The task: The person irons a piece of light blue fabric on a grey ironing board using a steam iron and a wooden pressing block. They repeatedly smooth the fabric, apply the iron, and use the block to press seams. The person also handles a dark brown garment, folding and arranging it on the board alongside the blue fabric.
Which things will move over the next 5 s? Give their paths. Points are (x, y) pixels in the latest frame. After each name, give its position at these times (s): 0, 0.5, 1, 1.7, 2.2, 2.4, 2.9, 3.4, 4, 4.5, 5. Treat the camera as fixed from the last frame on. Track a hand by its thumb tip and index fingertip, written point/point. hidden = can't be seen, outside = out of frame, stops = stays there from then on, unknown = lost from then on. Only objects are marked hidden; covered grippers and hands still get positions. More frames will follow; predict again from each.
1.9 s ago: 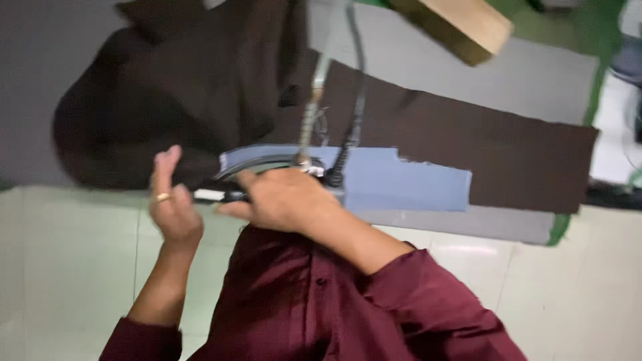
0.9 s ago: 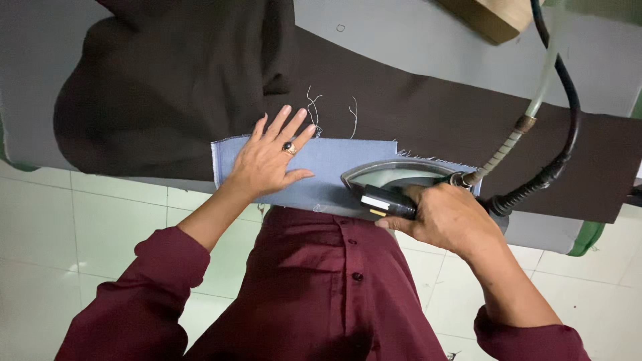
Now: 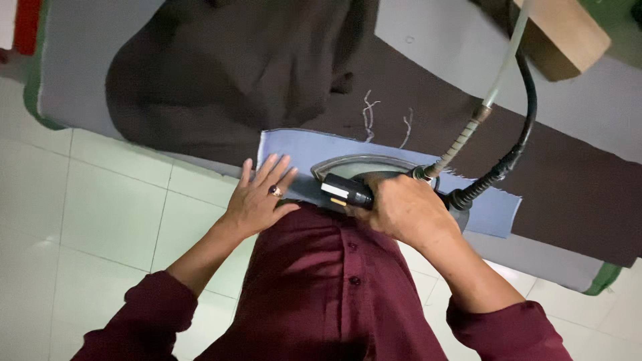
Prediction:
steam iron: (386, 186) (340, 175) (322, 171) (337, 177) (388, 192) (399, 193) (373, 187) (337, 181) (321, 175) (426, 201) (486, 214)
wooden pressing block: (557, 35) (557, 35) (557, 35) (557, 35) (557, 35) (557, 35) (557, 35) (557, 35) (557, 35) (557, 35) (538, 37)
left hand: (301, 212)/(298, 175) (283, 208)/(277, 175) (260, 191)/(255, 168) (284, 197)/(274, 164) (304, 215)/(309, 179) (305, 212)/(311, 181) (289, 210)/(287, 180) (257, 192)/(250, 169) (242, 183)/(240, 158) (423, 102)/(435, 85) (552, 55)/(540, 36)
right hand: (353, 218)/(372, 206) (311, 204)/(329, 191) (293, 201)/(313, 186) (306, 209)/(323, 193) (359, 226)/(374, 211) (374, 228)/(390, 217) (345, 221)/(362, 211) (305, 213)/(323, 201) (295, 202)/(307, 198) (404, 227)/(407, 217) (450, 233)/(469, 228)

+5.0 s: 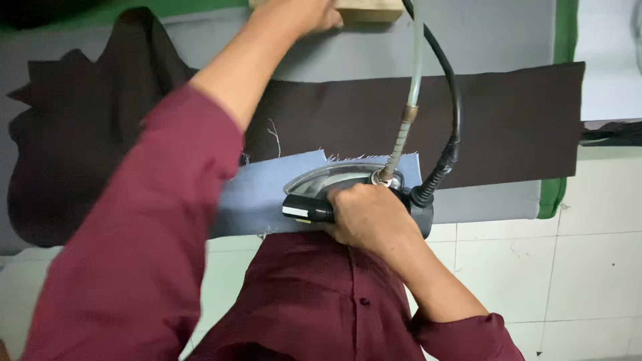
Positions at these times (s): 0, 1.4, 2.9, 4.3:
steam iron: (356, 196) (257, 215) (409, 128) (500, 24)
wooden pressing block: (336, 10) (139, 246) (285, 210) (276, 69)
light blue fabric piece: (276, 191) (276, 191) (276, 191) (305, 197)
left hand: (341, 26)/(329, 12) (161, 259)/(144, 232) (303, 237)/(317, 211) (305, 174)/(299, 144)
right hand: (327, 229)/(347, 215) (221, 261)/(241, 247) (383, 110)/(413, 106) (415, 183)/(424, 185)

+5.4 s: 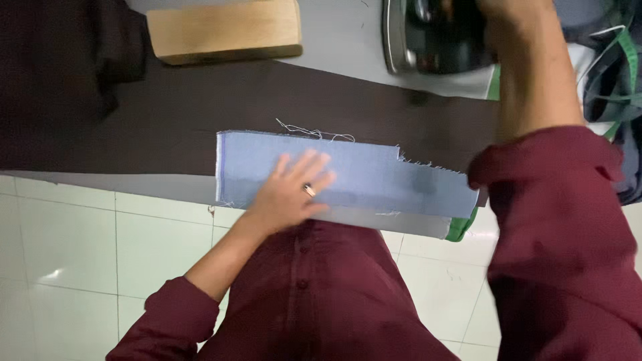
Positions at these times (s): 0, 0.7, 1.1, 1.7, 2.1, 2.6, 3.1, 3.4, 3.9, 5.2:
steam iron: (441, 35) (412, 197) (395, 205) (373, 192) (320, 192) (265, 193) (241, 193) (328, 201) (412, 210) (273, 197)
left hand: (325, 212)/(332, 178) (338, 159)/(349, 132) (385, 146)/(409, 123) (293, 175)/(295, 140) (249, 213)/(244, 176) (188, 218)/(179, 186) (203, 217)/(184, 195) (286, 224)/(255, 193) (309, 229)/(295, 193) (237, 215)/(208, 183)
right hand: outside (379, 228)/(413, 217) (358, 238)/(386, 227) (328, 232)/(353, 207) (269, 226)/(302, 209) (209, 232)/(247, 208) (189, 227)/(228, 203) (291, 236)/(319, 214) (388, 249)/(413, 229) (230, 231)/(265, 211)

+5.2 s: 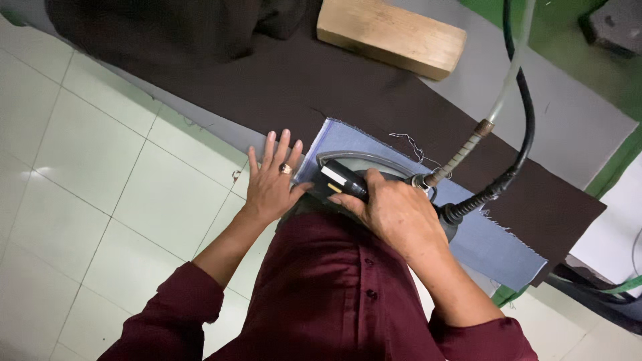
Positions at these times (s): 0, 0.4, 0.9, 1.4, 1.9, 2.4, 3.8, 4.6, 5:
steam iron: (376, 188) (375, 184) (476, 247) (466, 240) (397, 199) (361, 177) (511, 294) (489, 264) (416, 210)
wooden pressing block: (391, 37) (391, 37) (391, 37) (391, 37) (391, 37) (391, 37) (415, 207) (348, 174) (265, 116)
left hand: (312, 188)/(303, 148) (308, 157)/(299, 121) (374, 196)/(378, 149) (372, 194)/(376, 150) (309, 141)/(298, 102) (268, 70)/(260, 40) (411, 236)/(447, 223) (350, 199)/(379, 183) (266, 143)/(279, 106)
right hand: (340, 203)/(371, 198) (339, 202)/(367, 195) (448, 273)/(471, 262) (435, 262)/(460, 256) (363, 215)/(391, 211) (318, 186)/(349, 183) (519, 309)/(528, 312) (486, 289)/(494, 276) (398, 234)/(409, 222)

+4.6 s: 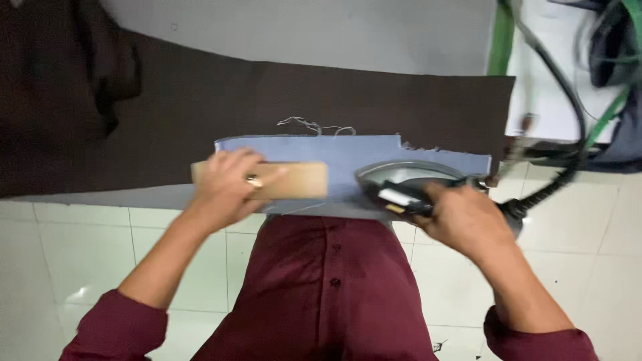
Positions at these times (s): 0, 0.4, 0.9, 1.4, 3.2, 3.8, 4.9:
steam iron: (426, 194) (317, 179) (260, 179) (334, 189) outside stops
wooden pressing block: (261, 180) (156, 170) (142, 156) (190, 170) (250, 200) (276, 180) (322, 16)
dark brown garment: (166, 110) (166, 110) (166, 110) (166, 110) (166, 110) (166, 110) (238, 115)
left hand: (270, 203)/(284, 176) (173, 194)/(156, 158) (166, 183)/(139, 145) (206, 200)/(201, 162) (272, 215)/(264, 180) (224, 207)/(202, 176) (170, 107)/(168, 84)
right hand: (417, 222)/(426, 205) (312, 216)/(322, 198) (250, 204)/(260, 194) (324, 215)/(327, 199) unknown

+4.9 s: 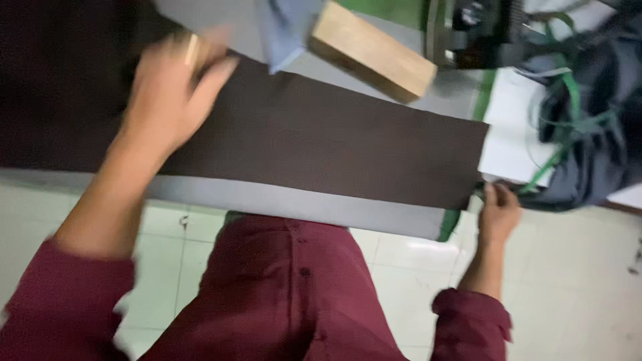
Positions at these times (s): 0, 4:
dark brown garment: (241, 120) outside
right hand: (490, 181)/(494, 182) outside

